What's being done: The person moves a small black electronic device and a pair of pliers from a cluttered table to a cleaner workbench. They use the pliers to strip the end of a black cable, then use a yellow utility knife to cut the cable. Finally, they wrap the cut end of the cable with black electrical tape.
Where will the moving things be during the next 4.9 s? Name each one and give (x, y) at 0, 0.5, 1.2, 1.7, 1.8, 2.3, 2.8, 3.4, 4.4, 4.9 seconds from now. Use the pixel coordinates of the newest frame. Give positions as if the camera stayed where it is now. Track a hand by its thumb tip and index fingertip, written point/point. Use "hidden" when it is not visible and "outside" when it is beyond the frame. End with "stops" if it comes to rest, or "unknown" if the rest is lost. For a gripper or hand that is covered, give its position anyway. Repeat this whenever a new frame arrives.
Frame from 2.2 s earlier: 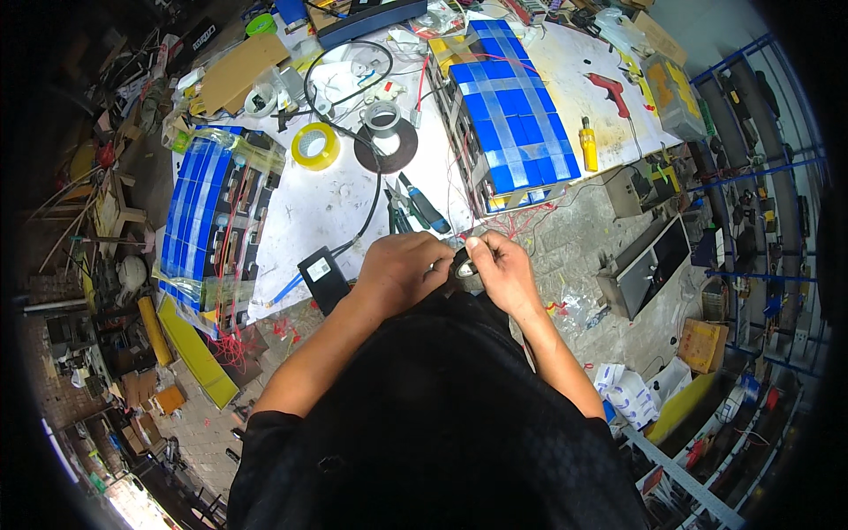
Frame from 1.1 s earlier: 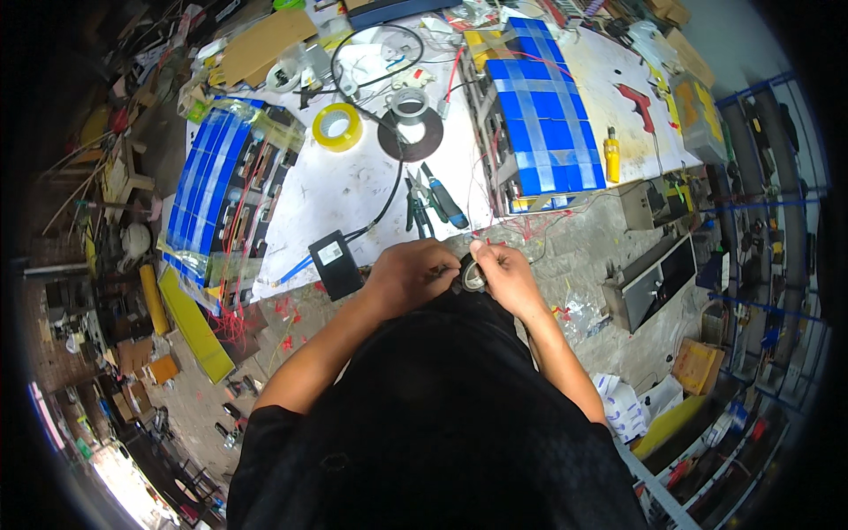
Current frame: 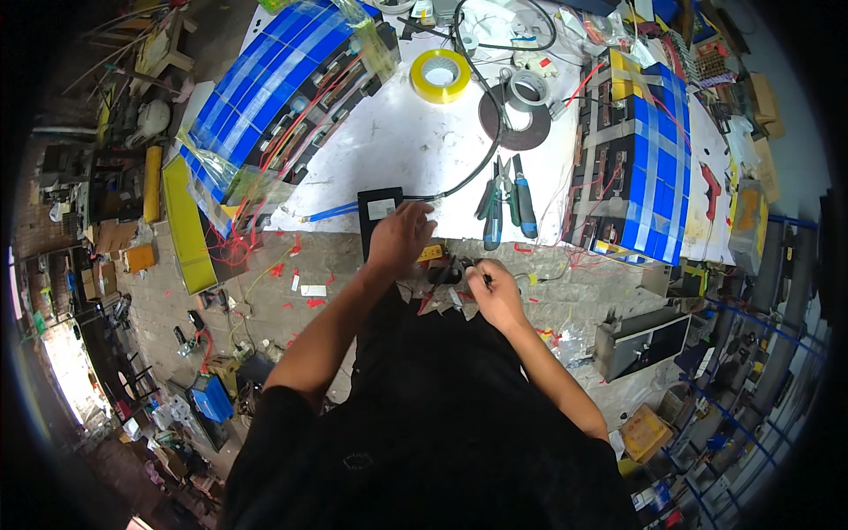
roll of black electrical tape: (478, 277) (502, 307) (510, 290) (500, 268) (490, 263) (407, 268) (379, 262) (379, 262) (377, 263) (360, 241)
small black electronic device with cable: (379, 219) (379, 219) (516, 178) (482, 156) (456, 176) (411, 193) stops
left hand: (432, 227)/(430, 215) (450, 187)/(450, 187) (478, 129)/(484, 118) (442, 195)/(425, 186) (418, 218)/(405, 207) (370, 257)/(364, 248) (365, 264)/(364, 251) (358, 263)/(360, 252) (362, 259)/(366, 248) (366, 260)/(363, 252)
right hand: (469, 272)/(480, 280) (498, 306)/(502, 319) (513, 291)/(507, 280) (505, 271)/(493, 275) (495, 268)/(485, 275) (410, 267)/(404, 274) (376, 273)/(379, 271) (371, 270)/(375, 273) (371, 267)/(375, 269) (369, 256)/(371, 254)

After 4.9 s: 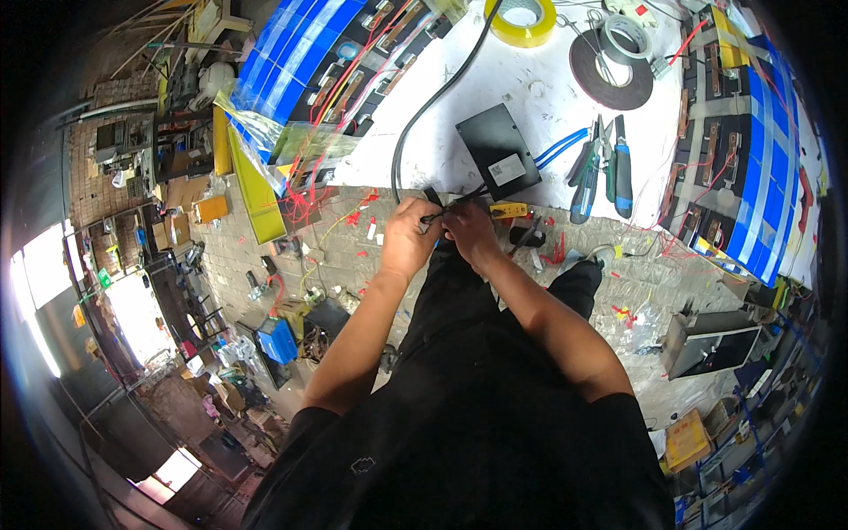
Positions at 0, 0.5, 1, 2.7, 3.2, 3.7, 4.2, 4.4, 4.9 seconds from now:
roll of black electrical tape: (433, 199) (432, 197) (436, 186) hidden (440, 183) (455, 215) (452, 197) (447, 189) (437, 169)
left hand: (438, 221)/(435, 213) (439, 217)/(430, 213) (431, 205)/(423, 198) (444, 212)/(428, 211) (431, 203)/(424, 205) (439, 202)/(428, 207) (441, 207)/(431, 205) (441, 210)/(436, 202) (436, 204)/(429, 206)
right hand: (443, 216)/(446, 214) (442, 205)/(444, 198) (445, 185)/(439, 189) (423, 181)/(428, 162) (441, 181)/(445, 169) (452, 227)/(451, 215) (456, 191)/(457, 180) (441, 185)/(445, 177) (435, 176)/(441, 156)

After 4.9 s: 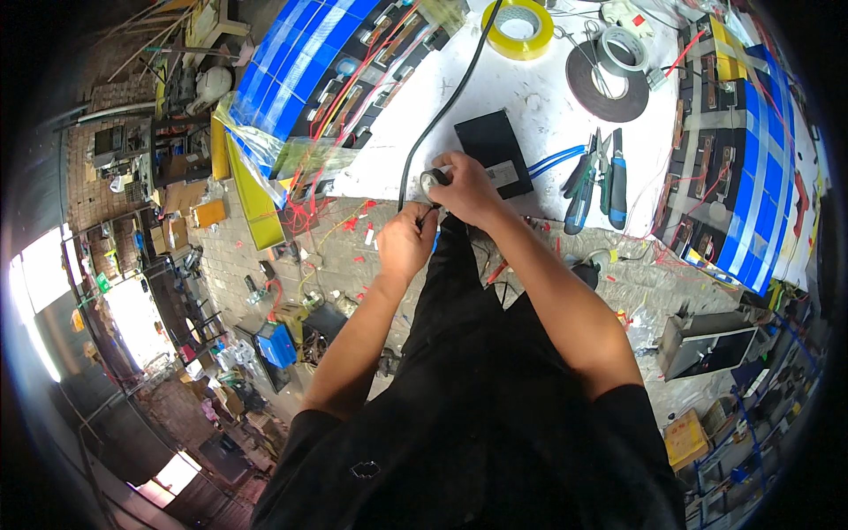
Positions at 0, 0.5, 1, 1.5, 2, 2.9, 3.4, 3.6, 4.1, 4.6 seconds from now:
roll of black electrical tape: (435, 182) (458, 233) (447, 205) (436, 176) (456, 225) (439, 208) (438, 187) (451, 195) (463, 242) (473, 223)
left hand: (434, 216)/(427, 217) (443, 216)/(428, 215) (444, 219)/(434, 213) (434, 209)/(428, 213) (432, 207)/(428, 212) (449, 227)/(434, 225) (442, 220)/(437, 216) (442, 219)/(436, 218) (452, 226)/(442, 227) (458, 217)/(453, 227)
right hand: (432, 189)/(439, 168) (449, 241)/(453, 219) (435, 199)/(443, 182) (435, 176)/(443, 155) (453, 241)/(463, 221) (452, 205)/(455, 193) (435, 190)/(435, 176) (455, 187)/(452, 191) (456, 210)/(462, 235) (468, 223)/(460, 240)

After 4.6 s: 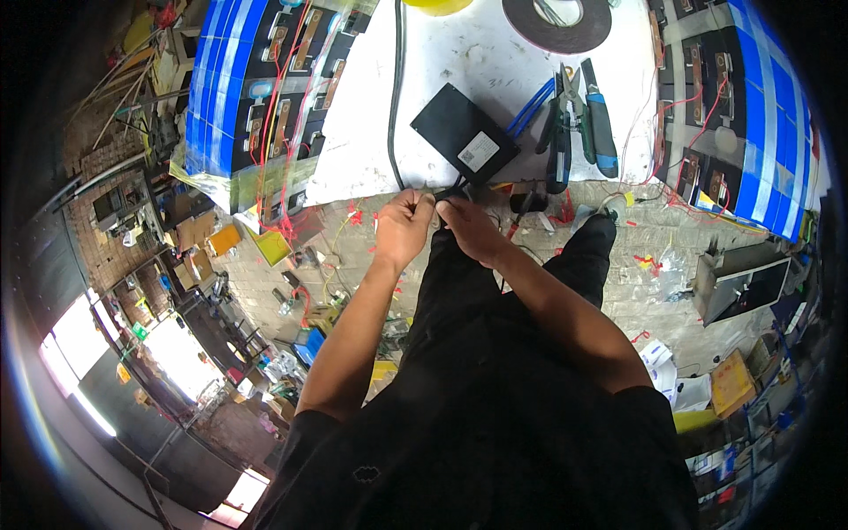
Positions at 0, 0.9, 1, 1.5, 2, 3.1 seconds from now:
roll of black electrical tape: (448, 201) (434, 193) (433, 190) (455, 187) (466, 209) (445, 176)
small black electronic device with cable: (464, 135) (472, 130) (473, 130) (479, 126) stops
left hand: (430, 199)/(428, 210) (445, 217)/(443, 215) (450, 217)/(446, 214) (452, 201)/(449, 203) (447, 198)/(442, 201) (470, 170)/(460, 209)
right hand: (440, 203)/(439, 222) (442, 199)/(453, 186) (434, 194)/(444, 177) (460, 205)/(453, 186) (465, 195)/(463, 204) (470, 182)/(468, 187)

